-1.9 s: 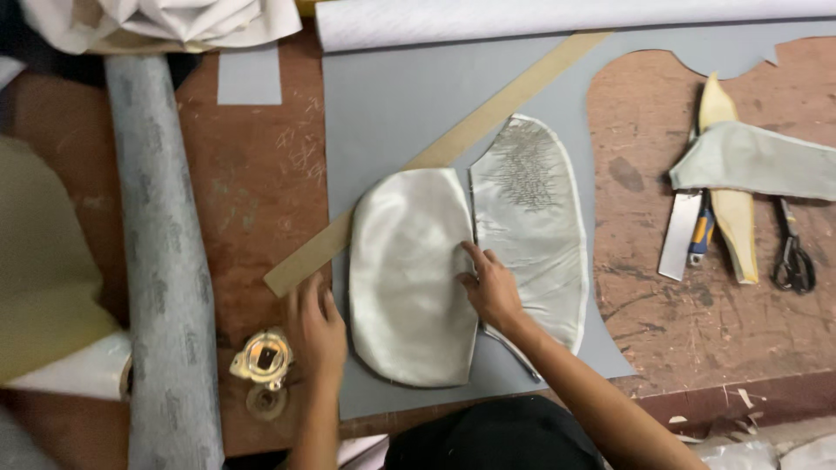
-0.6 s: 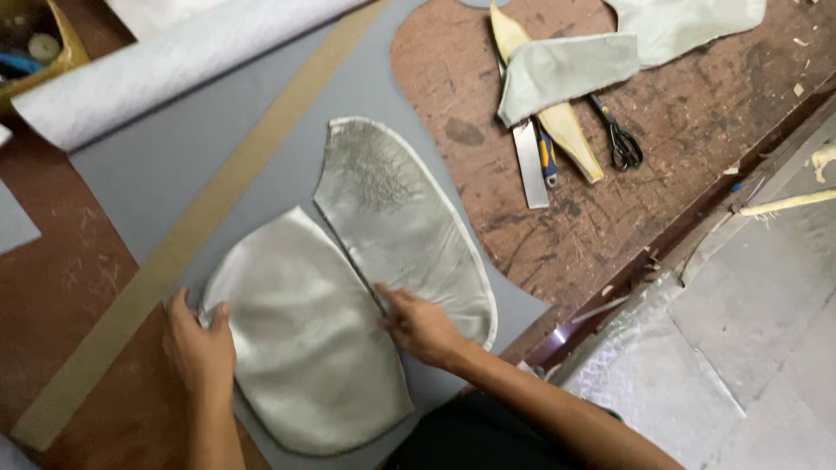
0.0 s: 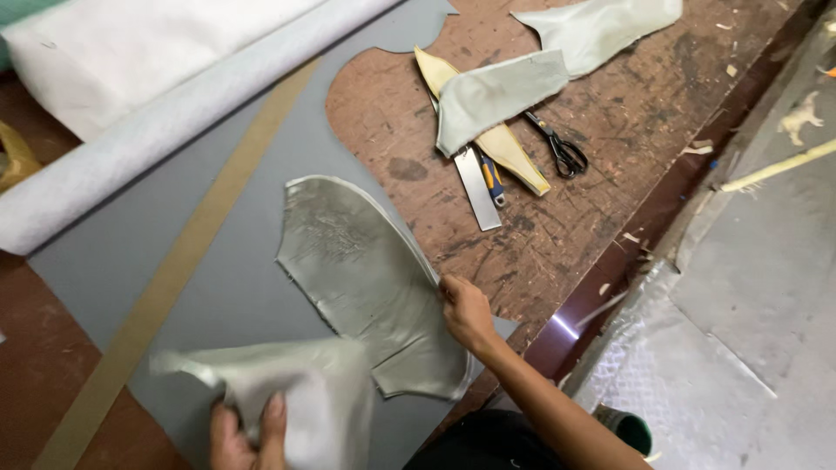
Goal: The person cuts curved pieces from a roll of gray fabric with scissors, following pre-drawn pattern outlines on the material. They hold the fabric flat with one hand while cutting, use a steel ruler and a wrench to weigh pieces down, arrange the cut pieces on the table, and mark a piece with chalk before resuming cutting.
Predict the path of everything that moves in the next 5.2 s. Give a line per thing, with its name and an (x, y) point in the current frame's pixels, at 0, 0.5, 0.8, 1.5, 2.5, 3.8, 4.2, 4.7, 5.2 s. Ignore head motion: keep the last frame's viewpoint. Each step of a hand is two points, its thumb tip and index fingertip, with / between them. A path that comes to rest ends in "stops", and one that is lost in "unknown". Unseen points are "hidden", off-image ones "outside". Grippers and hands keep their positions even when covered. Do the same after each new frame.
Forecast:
wide oval gray fabric piece: (290, 398) (423, 342) (407, 254) (456, 35) stops
curved worn gray fabric piece: (370, 285) (507, 293) (483, 220) (501, 79) stops
long angular gray fabric piece: (496, 94) (496, 94) (496, 94) (498, 110) (389, 294) (344, 315) (305, 363) (277, 410) (270, 401)
long tan strip: (176, 268) (176, 268) (176, 268) (176, 268) (176, 268) (176, 268) (176, 268) (176, 268) (91, 268)
left hand: (275, 405)/(255, 383) (447, 360)/(407, 326) (430, 203)/(396, 187) (456, 131)/(418, 96) (301, 263)/(293, 229) (355, 384)/(325, 376) (330, 434)/(325, 441) outside outside
right hand: (439, 293)/(442, 290) (466, 306)/(452, 308) (556, 209)/(544, 205) (550, 196)/(541, 194) (475, 316)/(461, 293) (412, 388)/(393, 349) (355, 298)/(346, 273) (292, 314)/(261, 292) (169, 249)/(155, 224)

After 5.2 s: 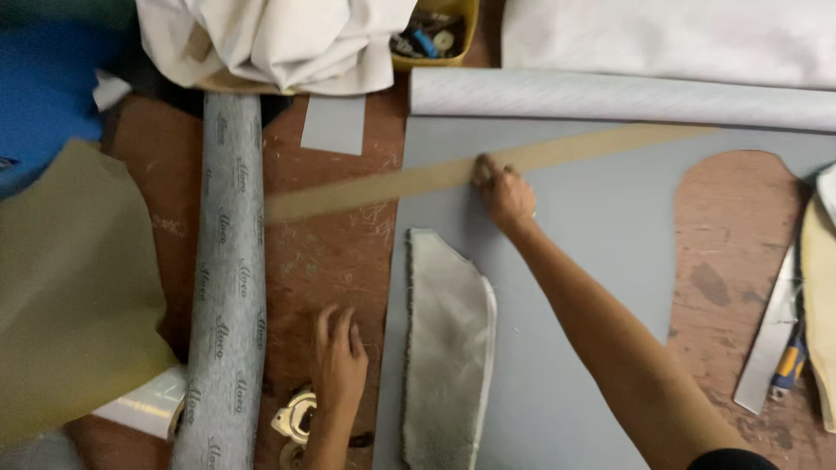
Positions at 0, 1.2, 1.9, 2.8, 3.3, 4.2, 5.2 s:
long angular gray fabric piece: (448, 346) (434, 340) (433, 328) (431, 344) (431, 350) (435, 338) (429, 338)
left hand: (354, 327)/(349, 310) (409, 377)/(408, 333) (414, 379)/(407, 323) (475, 303)/(474, 260) (462, 289)/(450, 251) (447, 283)/(439, 256) (410, 256)/(409, 225)
right hand: (473, 178)/(481, 153) (474, 272)/(481, 267) (466, 413)/(468, 360) outside/(460, 388) (471, 402)/(481, 347) (445, 243)/(447, 240) (457, 249)/(435, 227)

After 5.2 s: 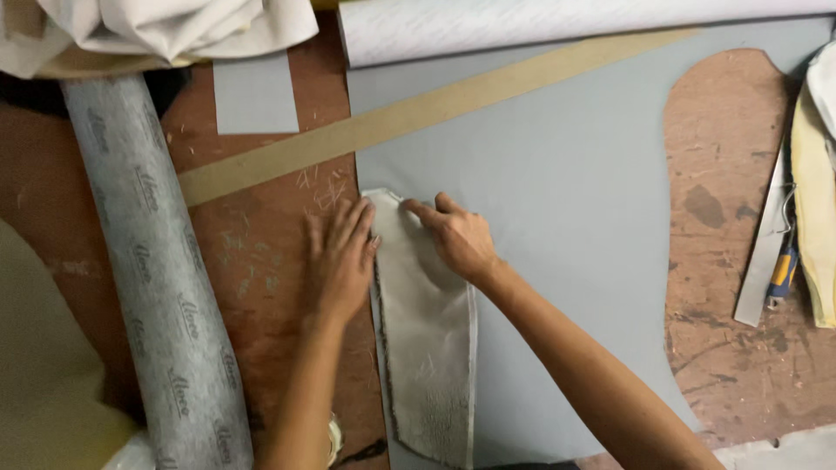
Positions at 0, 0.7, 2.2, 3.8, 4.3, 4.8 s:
steel ruler with handle: (767, 242) (767, 242) (767, 242) (767, 242) (761, 238) (556, 311)
left hand: (384, 240)/(375, 204) (391, 258)/(374, 202) (428, 272)/(409, 227) (447, 262)/(426, 216) (434, 255)/(425, 223) (407, 245)/(413, 209)
right hand: (436, 222)/(406, 201) (447, 244)/(430, 213) (459, 459)/(451, 380) (597, 317)/(601, 304) (769, 203)/(813, 210) (562, 329)/(555, 334)

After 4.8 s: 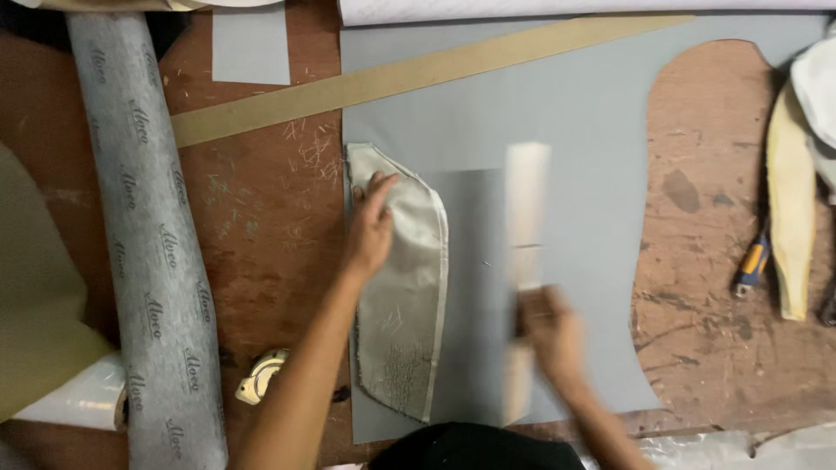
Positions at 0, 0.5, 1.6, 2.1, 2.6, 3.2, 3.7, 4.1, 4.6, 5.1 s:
steel ruler with handle: (524, 277) (384, 269) (375, 273) stops
left hand: (389, 207)/(397, 172) (348, 188)/(346, 168) (398, 210)/(401, 187) (403, 210)/(394, 169) (400, 211)/(412, 176) (382, 221)/(419, 182) (425, 381)/(439, 323) (426, 378)/(433, 310) (370, 380)/(369, 360) (355, 362)/(352, 344)
right hand: (532, 299)/(525, 305) (394, 285)/(406, 299) (406, 190)/(412, 180) (414, 181)/(413, 170) (440, 208)/(427, 182) (437, 290)/(437, 212) (440, 287)/(440, 211) (433, 397)/(440, 332) (428, 419)/(438, 340) (441, 310)/(439, 280)

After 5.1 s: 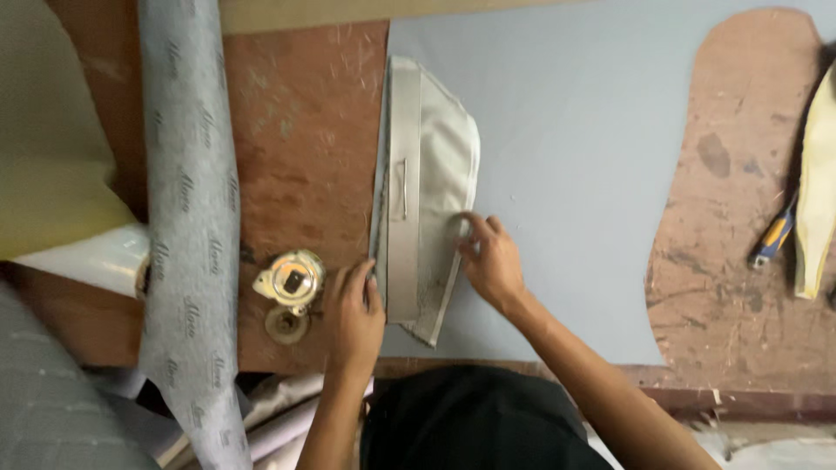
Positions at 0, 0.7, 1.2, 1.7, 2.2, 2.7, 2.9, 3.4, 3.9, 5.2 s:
left hand: (371, 279)/(370, 261) (392, 78)/(392, 64) (399, 78)/(395, 74) (404, 65)/(399, 63) (407, 66)/(401, 62) (393, 68)/(387, 44) (390, 175)/(394, 156) (400, 323)/(402, 263) (394, 305)/(383, 270) (375, 288)/(366, 272)
right hand: (460, 243)/(462, 213) (462, 200)/(469, 168) (462, 202)/(470, 172) (464, 200)/(474, 167) (464, 200)/(474, 166) (441, 293)/(459, 235) (437, 318)/(457, 254) (435, 323)/(457, 252) (434, 331)/(454, 261) (435, 334)/(453, 266)

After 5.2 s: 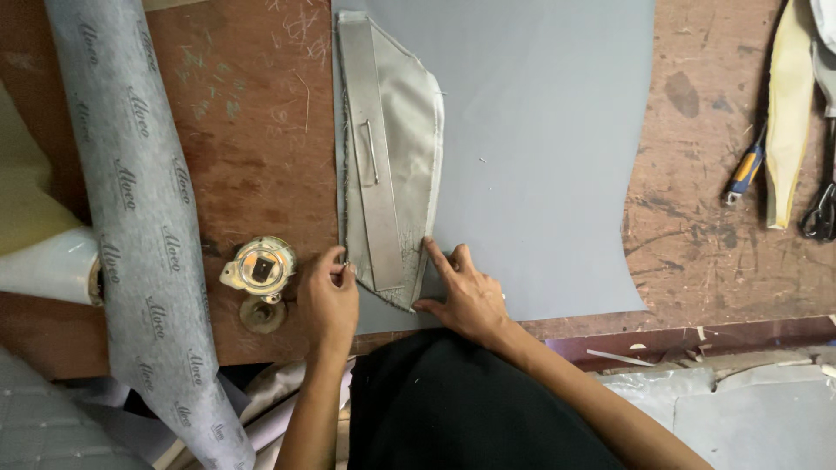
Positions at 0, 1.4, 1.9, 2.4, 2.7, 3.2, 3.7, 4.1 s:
narrow yellow-backed fabric piece: (789, 111) (775, 96) (771, 71) (766, 51) (681, 123) (612, 203) (528, 169) (490, 169)
right hand: (417, 307)/(429, 237) (738, 159)/(750, 159) (729, 119)/(748, 119) (744, 109)/(741, 112) (710, 149)/(701, 138) (617, 289)/(592, 279) (510, 233)/(508, 244) (497, 147)/(504, 143)

